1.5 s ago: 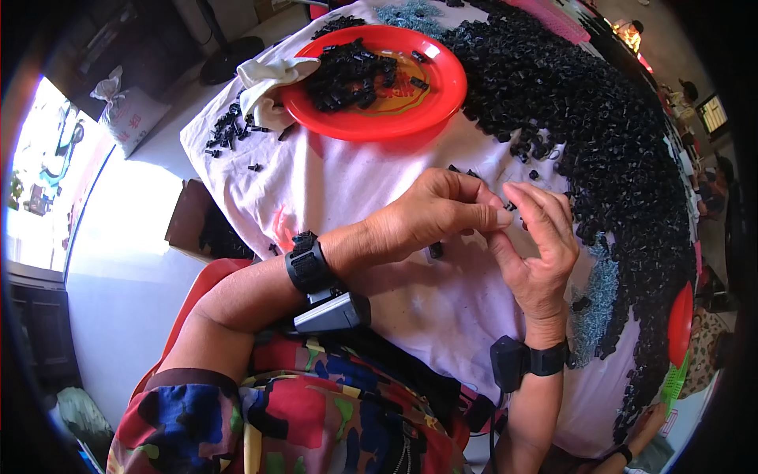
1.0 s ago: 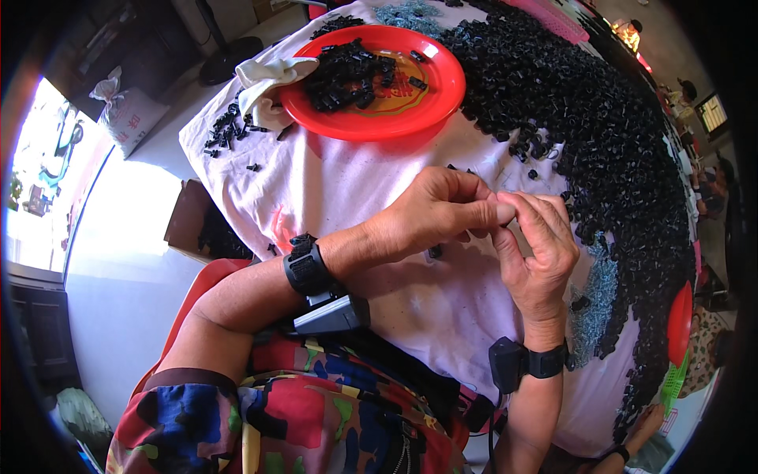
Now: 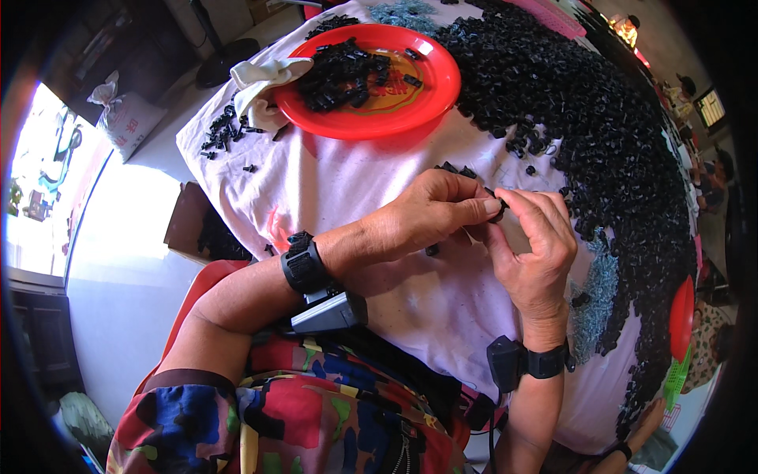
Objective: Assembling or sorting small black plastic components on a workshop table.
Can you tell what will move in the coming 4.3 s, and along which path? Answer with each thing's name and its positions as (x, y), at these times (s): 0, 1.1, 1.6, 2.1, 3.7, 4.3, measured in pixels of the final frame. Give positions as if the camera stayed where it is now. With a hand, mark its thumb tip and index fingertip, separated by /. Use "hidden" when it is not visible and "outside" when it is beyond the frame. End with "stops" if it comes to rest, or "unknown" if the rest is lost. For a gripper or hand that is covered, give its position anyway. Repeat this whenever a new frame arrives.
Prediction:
black plastic cord lock: (497, 211) (517, 207) (507, 205) (515, 207) hidden hidden
left hand: (502, 205)/(496, 225) (490, 183)/(499, 207) (501, 201)/(498, 221) (488, 175)/(497, 203) (480, 242)/(502, 191) (473, 170)/(480, 147)
right hand: (495, 221)/(502, 186) (503, 215)/(521, 186) (491, 214)/(512, 179) (502, 211)/(517, 182) (510, 210)/(509, 205) (504, 209)/(504, 202)

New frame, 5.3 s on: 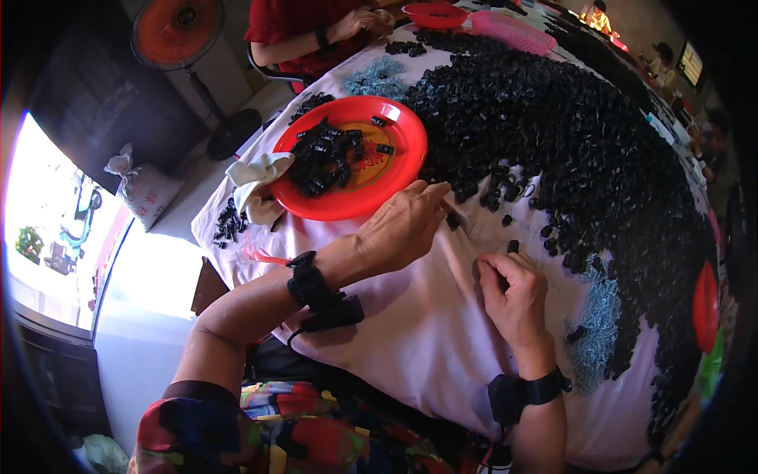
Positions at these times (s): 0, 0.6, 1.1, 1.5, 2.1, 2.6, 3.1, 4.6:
bunch of small black plastic parts: hidden hidden (503, 138) (518, 139) (529, 216) (497, 268) (500, 271) (487, 266)
left hand: (442, 218)/(446, 202) (470, 227)/(480, 204) (537, 157)/(514, 113) (559, 150)/(537, 116) (560, 220)/(553, 192) (513, 282)/(522, 244) (540, 281)/(557, 256) (425, 322)/(450, 270)
right hand: (486, 264)/(485, 259) (478, 293)/(478, 279) (485, 314)/(485, 302) (475, 323)/(476, 310) (479, 317)/(479, 308) (475, 317)/(474, 311) (537, 286)/(539, 276) (566, 294)/(570, 291)

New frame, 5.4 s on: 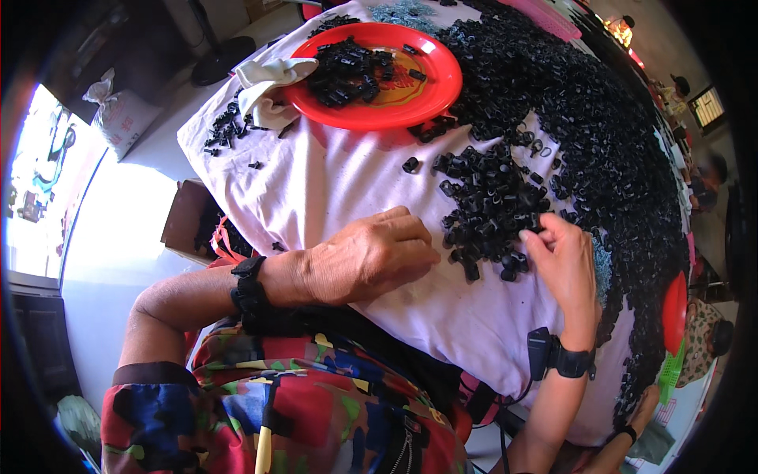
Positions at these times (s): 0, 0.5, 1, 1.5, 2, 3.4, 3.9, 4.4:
tiny metal spring: hidden hidden hidden hidden hidden (543, 274) (525, 226) (495, 207)
left hand: (422, 275)/(431, 262) (448, 217)/(454, 205) (447, 208)/(459, 197) (413, 163)/(412, 157) (254, 118)/(252, 117) (472, 205)/(474, 190) (475, 205)/(481, 196) (474, 200)/(481, 198)
right hand: (527, 237)/(535, 232) (533, 217)/(539, 195) (535, 215)/(539, 200) (527, 223)/(529, 216) (571, 231)/(571, 231) (547, 270)/(553, 269) (528, 230)/(526, 221) (502, 209)/(499, 200)

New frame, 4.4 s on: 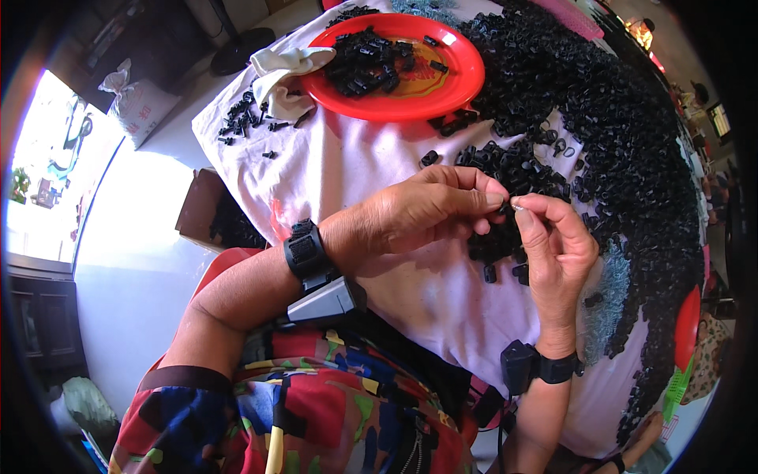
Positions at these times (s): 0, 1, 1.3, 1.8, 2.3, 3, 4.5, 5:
small black plastic plunger: (505, 206) (506, 210) (508, 215) (509, 220) (506, 215) (480, 183) (492, 200) (502, 217)
left hand: (495, 199)/(503, 197) (494, 196)/(504, 209) (496, 201)/(506, 214) (499, 210)/(507, 222) (495, 202)/(506, 214) (469, 175)/(479, 180) (482, 190)/(495, 200) (497, 213)/(506, 217)
right hand: (524, 210)/(521, 200) (520, 214)/(518, 197) (520, 217)/(521, 210) (520, 221)/(521, 215) (526, 220)/(522, 215) (506, 240)/(515, 236) (508, 233)/(511, 224) (517, 220)/(512, 200)

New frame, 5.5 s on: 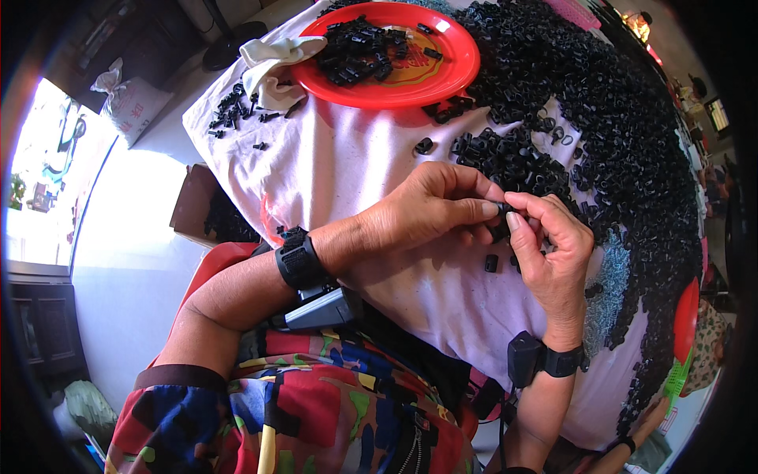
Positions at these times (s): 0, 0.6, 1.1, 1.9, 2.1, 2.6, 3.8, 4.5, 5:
black plastic cord lock housing: (507, 210) (502, 216) (502, 210) (503, 200) (505, 201) (506, 207) (506, 211) (505, 212) (407, 49)
left hand: (494, 210)/(500, 208) (493, 221)/(494, 217) (497, 213)/(495, 213) (503, 200)/(501, 215) (504, 200)/(502, 217) (500, 205)/(501, 229) (503, 207)/(505, 221) (502, 206)/(505, 230) (393, 47)/(421, 64)
right hand: (515, 213)/(510, 196) (512, 218)/(510, 206) (512, 213)/(510, 198) (492, 226)/(502, 187) (489, 223)/(500, 181) (493, 220)/(504, 183) (493, 224)/(505, 182) (494, 216)/(502, 185) (575, 189)/(582, 171)

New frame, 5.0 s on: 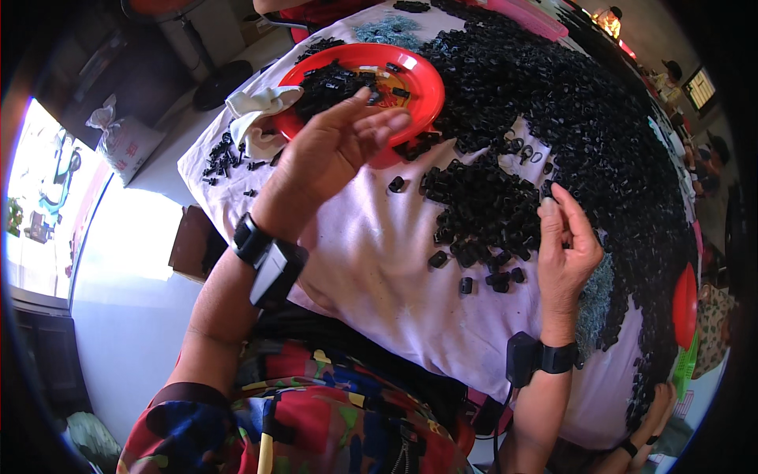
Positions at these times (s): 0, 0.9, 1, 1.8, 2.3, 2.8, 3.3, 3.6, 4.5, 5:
black plastic cord lock housing: (374, 97) (369, 82) stops
tiny metal spring: hidden (538, 259) (538, 258) (487, 232) (488, 230) (477, 239) (478, 235) hidden hidden hidden
small black plastic plunger: hidden hidden hidden hidden hidden (470, 243) (477, 240) (454, 190) (469, 229) (469, 233)
left hand: (364, 94)/(392, 107) (442, 239)/(441, 229) (443, 239)/(441, 230) (468, 241)/(477, 237) (443, 261)/(442, 239) (465, 249)/(470, 246) (467, 236)/(478, 245) (441, 189)/(457, 195) (464, 235)/(469, 237) (468, 239)/(470, 238)
right hand: (545, 205)/(551, 187) (540, 263)/(545, 263) (541, 259)/(545, 260) (499, 233)/(495, 225) (494, 233)/(492, 226) (485, 242)/(484, 233) (488, 241)/(481, 226) (466, 249)/(464, 235) (485, 233)/(482, 216) (485, 234)/(482, 218)

